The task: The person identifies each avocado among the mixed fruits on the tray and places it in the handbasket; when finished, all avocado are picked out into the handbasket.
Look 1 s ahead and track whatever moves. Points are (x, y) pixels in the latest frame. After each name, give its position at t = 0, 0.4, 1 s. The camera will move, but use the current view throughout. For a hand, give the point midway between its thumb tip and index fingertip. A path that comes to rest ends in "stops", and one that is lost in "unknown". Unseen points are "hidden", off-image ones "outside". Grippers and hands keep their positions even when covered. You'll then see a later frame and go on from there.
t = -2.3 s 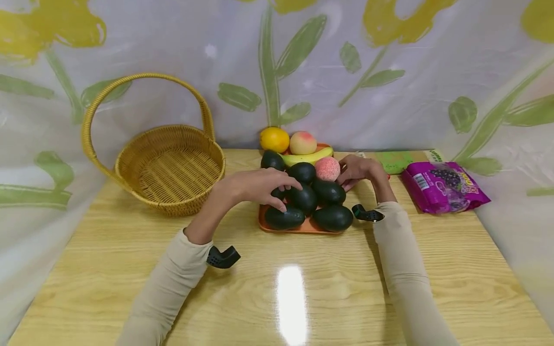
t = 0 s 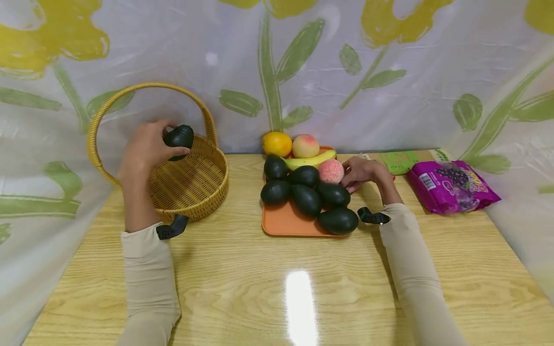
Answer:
dark green avocado: (177, 140) (160, 153) (156, 166)
left hand: (180, 140) (159, 153) (153, 157)

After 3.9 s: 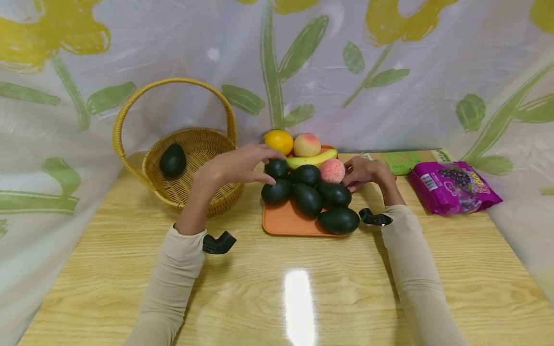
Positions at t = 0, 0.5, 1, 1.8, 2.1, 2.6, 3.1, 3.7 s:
dark green avocado: (276, 192) (276, 192) (280, 192) (280, 193) (278, 190) (271, 180) (265, 171) (242, 158)
left hand: (274, 172) (282, 189) (282, 195) (279, 194) (275, 190) (270, 184) (266, 175) (245, 162)

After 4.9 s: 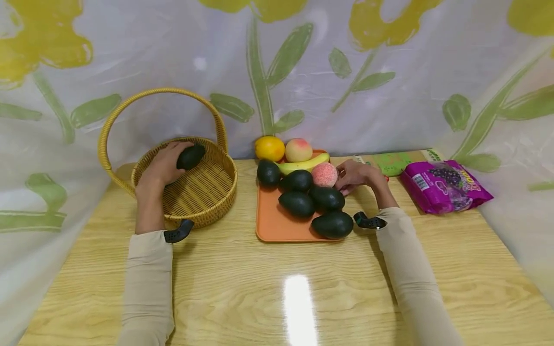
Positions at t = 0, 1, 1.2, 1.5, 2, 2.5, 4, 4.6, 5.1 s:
dark green avocado: (269, 174) (269, 174) (269, 174) (269, 174) (269, 174) (269, 174) (273, 174) (272, 166) (259, 156)
left hand: (186, 156) (200, 145) (216, 149) (233, 154) (261, 161) (272, 171) (275, 179) (275, 171) (263, 164)

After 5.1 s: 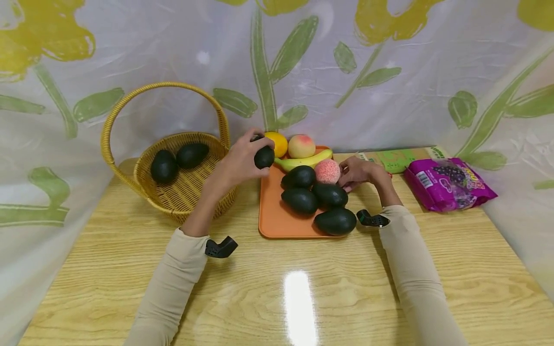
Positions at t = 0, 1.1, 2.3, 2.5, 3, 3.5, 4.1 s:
dark green avocado: (262, 152) (234, 144) (176, 179) (174, 186) (170, 195) stops
left hand: (266, 160) (238, 147) (183, 179) (179, 186) (173, 190) (176, 187) (197, 173)

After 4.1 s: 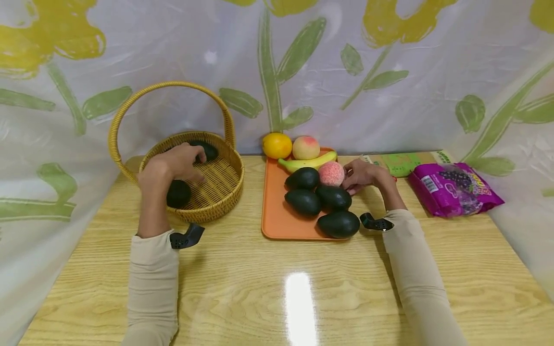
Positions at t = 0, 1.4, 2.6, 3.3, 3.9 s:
dark green avocado: (303, 203) (303, 203) (297, 207) (290, 212) (290, 208)
left hand: (202, 172) (289, 184) (301, 210) (293, 214) (293, 210)

